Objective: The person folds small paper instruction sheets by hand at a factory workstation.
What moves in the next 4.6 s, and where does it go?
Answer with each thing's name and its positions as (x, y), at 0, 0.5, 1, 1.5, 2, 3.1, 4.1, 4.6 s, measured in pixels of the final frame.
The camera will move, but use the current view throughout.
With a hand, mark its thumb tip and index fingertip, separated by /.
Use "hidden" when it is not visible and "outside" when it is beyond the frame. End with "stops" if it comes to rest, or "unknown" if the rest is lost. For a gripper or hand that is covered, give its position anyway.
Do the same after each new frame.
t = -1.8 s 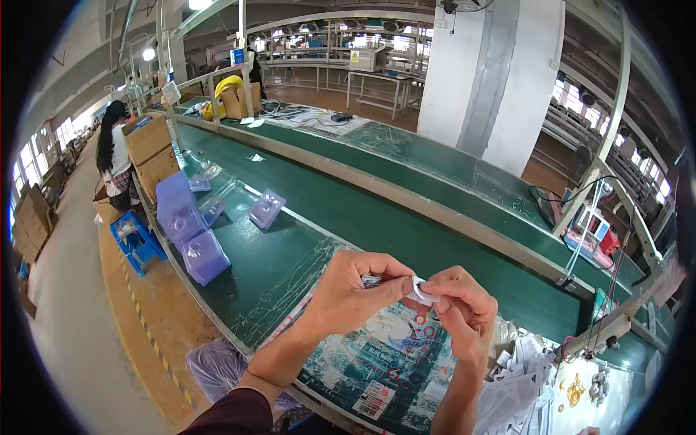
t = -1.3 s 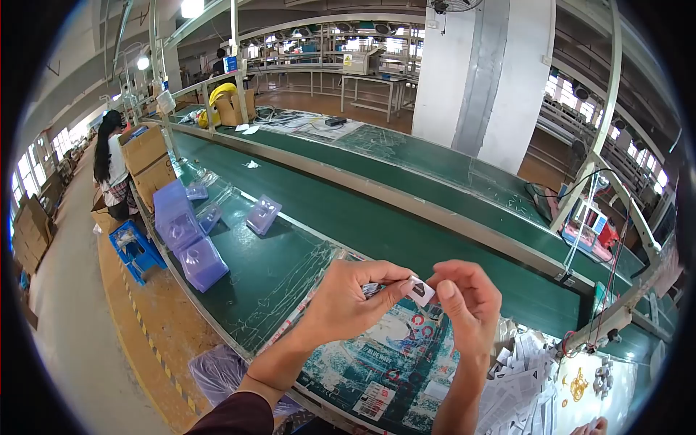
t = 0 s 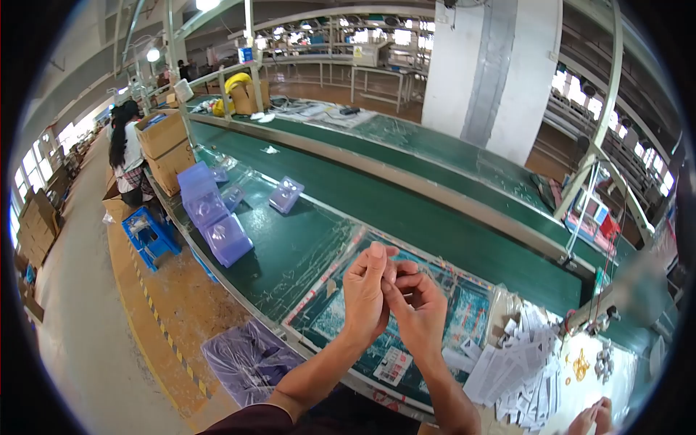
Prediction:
white printed instruction sheet: hidden (491, 367) (491, 367) (491, 367) (488, 365) (496, 257) (461, 246) (466, 244)
left hand: (366, 243)/(393, 251) (391, 343)/(402, 353) (394, 355)/(399, 361) (400, 365)/(407, 365) (419, 385)/(421, 383) (440, 237)/(435, 231) (432, 250)/(428, 241) (430, 245)/(429, 236)
right hand: (386, 289)/(394, 286) (381, 383)/(393, 377) (400, 395)/(414, 373) (475, 382)/(491, 372) (491, 368)/(499, 366) (511, 249)/(515, 238) (482, 265)/(478, 250) (487, 261)/(486, 250)

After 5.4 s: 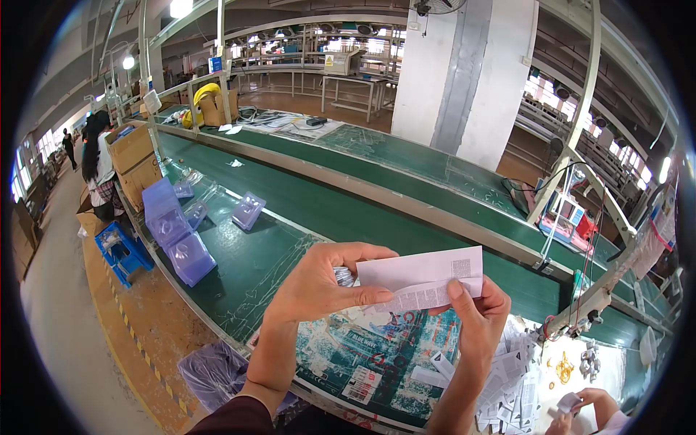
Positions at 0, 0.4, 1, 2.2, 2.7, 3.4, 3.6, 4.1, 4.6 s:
bunch of folded paper sheets: (344, 276) (347, 274) (344, 274) (333, 278) (331, 276) (330, 274) (332, 280) (327, 275) (331, 279)
white printed instruction sheet: (420, 279) (424, 272) (417, 284) (414, 290) (415, 286) (415, 284) (424, 282) (421, 272) (425, 264)
left hand: (390, 295)/(392, 256) (393, 286)/(391, 253) (375, 291)/(369, 280) (378, 295)/(379, 276) (378, 280)/(379, 272) (378, 268)/(377, 274) (378, 270)/(379, 276) (367, 263)/(373, 261) (381, 273)/(381, 275)
right hand: (454, 283)/(449, 274) (456, 278)/(452, 268) (444, 311)/(461, 270) (445, 300)/(457, 291) (456, 293)/(459, 273) (456, 292)/(451, 287) (462, 292)/(457, 288) (464, 292)/(457, 292) (467, 288)/(457, 287)

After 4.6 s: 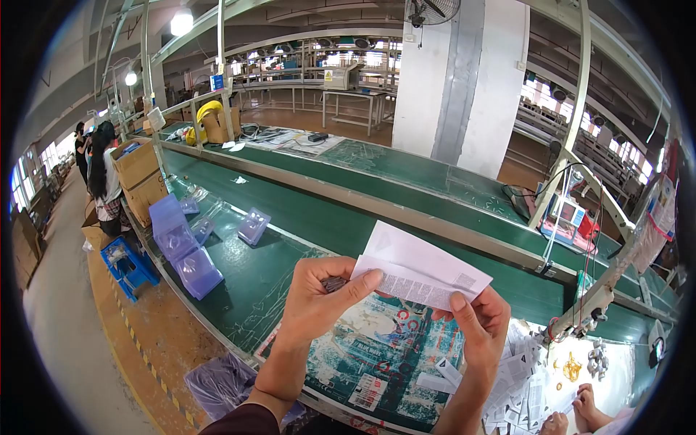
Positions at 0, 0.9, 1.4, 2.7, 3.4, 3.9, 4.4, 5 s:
bunch of folded paper sheets: (333, 285) (339, 287) hidden hidden hidden (291, 352) (302, 346) (314, 338)
white printed instruction sheet: (420, 269) (424, 282) (440, 374) outside outside (339, 336) (341, 327) (371, 337)
left hand: (379, 278)/(380, 281) (378, 278)/(378, 287) (377, 334)/(385, 314) (358, 422)/(351, 409) outside (331, 347)/(330, 341) (324, 322)/(335, 314) (351, 331)/(350, 317)
right hand: (460, 290)/(452, 289) (459, 296)/(450, 295) (500, 404)/(494, 391) outside outside (361, 362)/(362, 353) (393, 318)/(380, 318) (380, 337)/(385, 338)

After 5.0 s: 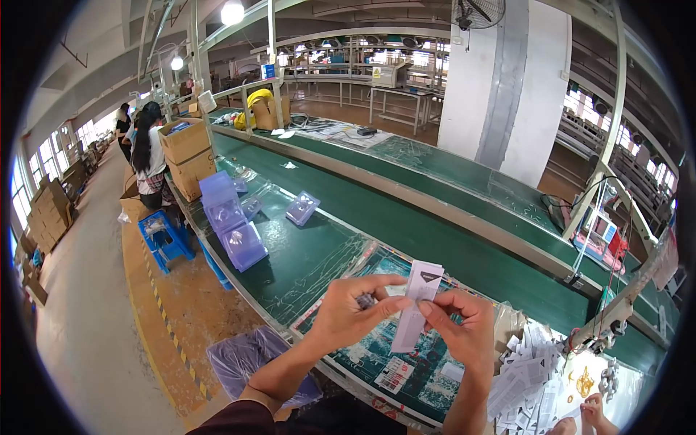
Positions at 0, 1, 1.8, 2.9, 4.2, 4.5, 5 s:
bunch of folded paper sheets: (365, 300) hidden (373, 297) (333, 240) (374, 294) (358, 288) (360, 294)
white printed instruction sheet: (416, 304) (416, 313) (419, 329) (397, 282) (418, 273) (408, 283) (405, 289)
left hand: (400, 296)/(400, 284) (408, 306)/(400, 310) (410, 304)/(407, 305) (377, 237)/(378, 232) (406, 289)/(409, 283) (395, 277)/(398, 266) (395, 283)/(397, 272)
right hand: (425, 305)/(428, 308) (427, 297)/(426, 294) (426, 302)/(428, 304) (425, 305)/(419, 288) (420, 292)/(423, 296) (412, 300)/(417, 307) (406, 303)/(411, 311)

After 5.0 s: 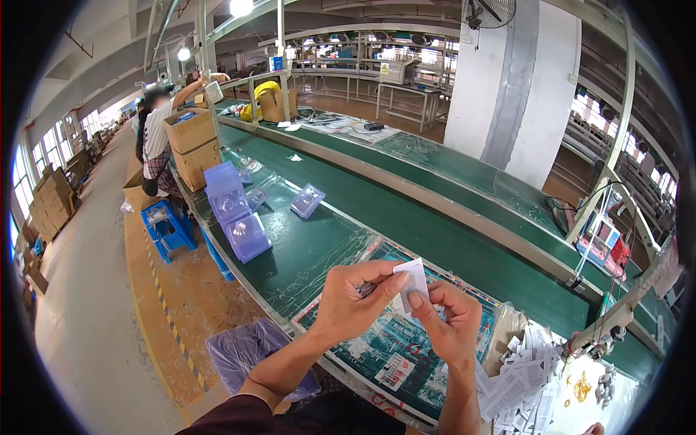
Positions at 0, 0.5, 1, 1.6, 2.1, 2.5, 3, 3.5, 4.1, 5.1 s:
bunch of folded paper sheets: (367, 288) (350, 285) hidden hidden (369, 304) (360, 295) (374, 305) (365, 284) (357, 283) (360, 292)
white printed instruction sheet: (412, 285) (398, 280) (391, 285) (421, 274) (422, 272) (443, 268) (430, 272) (406, 283) (404, 287) (411, 274)
left hand: (403, 278)/(405, 267) (383, 271)/(387, 264) (381, 277)/(386, 269) (403, 305)/(402, 289) (399, 295)/(393, 281) (384, 295)/(381, 287) (407, 299)/(406, 297) (401, 283)/(398, 276) (395, 285)/(399, 277) (396, 286)/(402, 276)
right hand: (413, 299)/(417, 307) (400, 300)/(404, 300) (394, 295)/(401, 293) (418, 285)/(419, 292) (419, 281)/(414, 287) (431, 281)/(428, 284) (420, 292)/(420, 288) (408, 298)/(409, 298) (410, 304)/(408, 295) (414, 288)/(419, 285)

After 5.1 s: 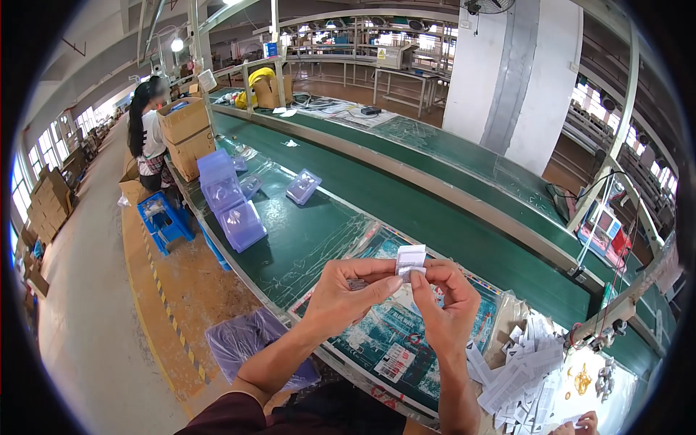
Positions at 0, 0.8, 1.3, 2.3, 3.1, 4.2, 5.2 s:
bunch of folded paper sheets: (357, 284) (356, 282) (360, 278) hidden (326, 284) hidden hidden
white printed instruction sheet: (411, 263) (404, 270) (406, 264) (404, 289) (352, 298) hidden hidden
narrow paper sheet with black triangle: (478, 364) (478, 364) (478, 364) (478, 364) (478, 364) (478, 364) (411, 314)
left hand: (395, 277)/(401, 266) (393, 273)/(399, 272) (399, 268)/(400, 269) (386, 274)/(396, 285) (314, 242)/(340, 249) (353, 298)/(367, 297) (408, 318)/(409, 331)
right hand: (415, 278)/(420, 275) (409, 287)/(417, 282) (413, 279)/(417, 272) (423, 290)/(409, 282) (365, 295)/(362, 291) (354, 345)/(354, 331) (438, 354)/(428, 335)

